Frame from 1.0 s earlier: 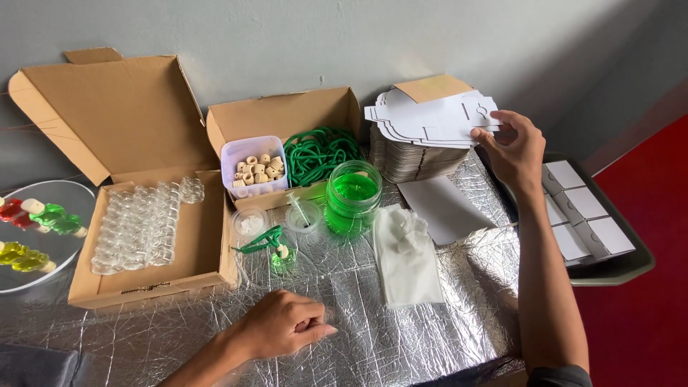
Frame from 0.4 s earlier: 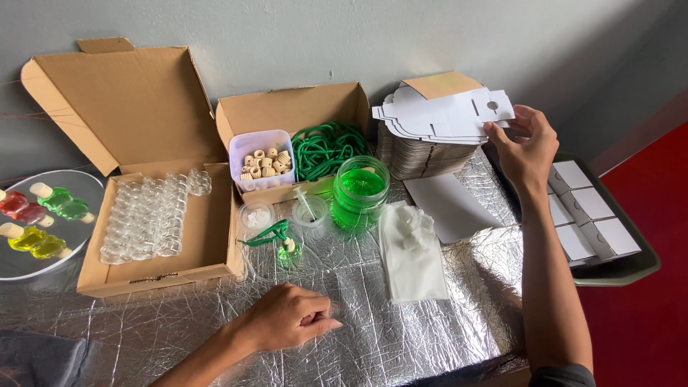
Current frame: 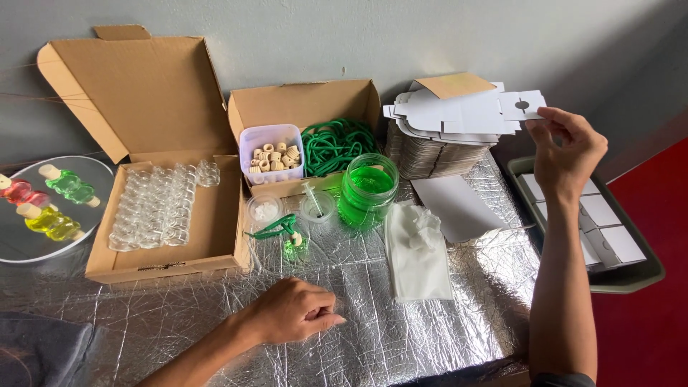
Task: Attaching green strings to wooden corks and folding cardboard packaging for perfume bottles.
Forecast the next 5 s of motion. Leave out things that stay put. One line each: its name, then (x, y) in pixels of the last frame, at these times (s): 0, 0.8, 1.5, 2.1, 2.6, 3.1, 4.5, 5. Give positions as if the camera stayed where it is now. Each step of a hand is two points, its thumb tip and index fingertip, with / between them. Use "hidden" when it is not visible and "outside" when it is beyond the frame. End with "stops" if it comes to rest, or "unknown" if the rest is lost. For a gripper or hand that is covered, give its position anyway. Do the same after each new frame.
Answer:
flat die-cut cardboard box blank: (464, 112) (332, 248) (299, 299) (294, 285) (290, 280) (309, 282) (298, 258) (299, 263)
left hand: (340, 320)/(320, 322) (312, 286)/(298, 250) (233, 260)/(243, 288) (252, 282)/(272, 256) (275, 288)/(264, 258) (266, 311)/(305, 283) (270, 289)/(259, 247) (265, 274)/(265, 264)
right hand: (532, 122)/(539, 109) (412, 202)/(407, 203) (327, 308)/(313, 300) (311, 299)/(317, 298) (316, 305)/(337, 316) (310, 297)/(321, 305) (327, 270)/(320, 251) (331, 268)/(331, 244)

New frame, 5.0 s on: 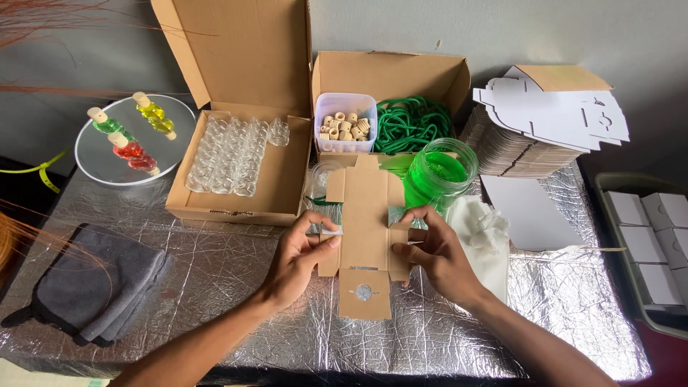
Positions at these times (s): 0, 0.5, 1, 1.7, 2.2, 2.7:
flat die-cut cardboard box blank: (364, 235) (365, 235) (374, 250) (367, 246) (374, 237) (370, 244)
left hand: (333, 240)/(334, 229) (335, 245)/(342, 233) (353, 279)/(338, 230) (350, 272)/(327, 236) (343, 261)/(336, 240) (337, 254)/(340, 242)
right hand: (399, 247)/(402, 224) (403, 232)/(397, 234) (412, 226)/(401, 238) (398, 258)/(393, 255) (404, 256)/(403, 258) (405, 250)/(403, 239)

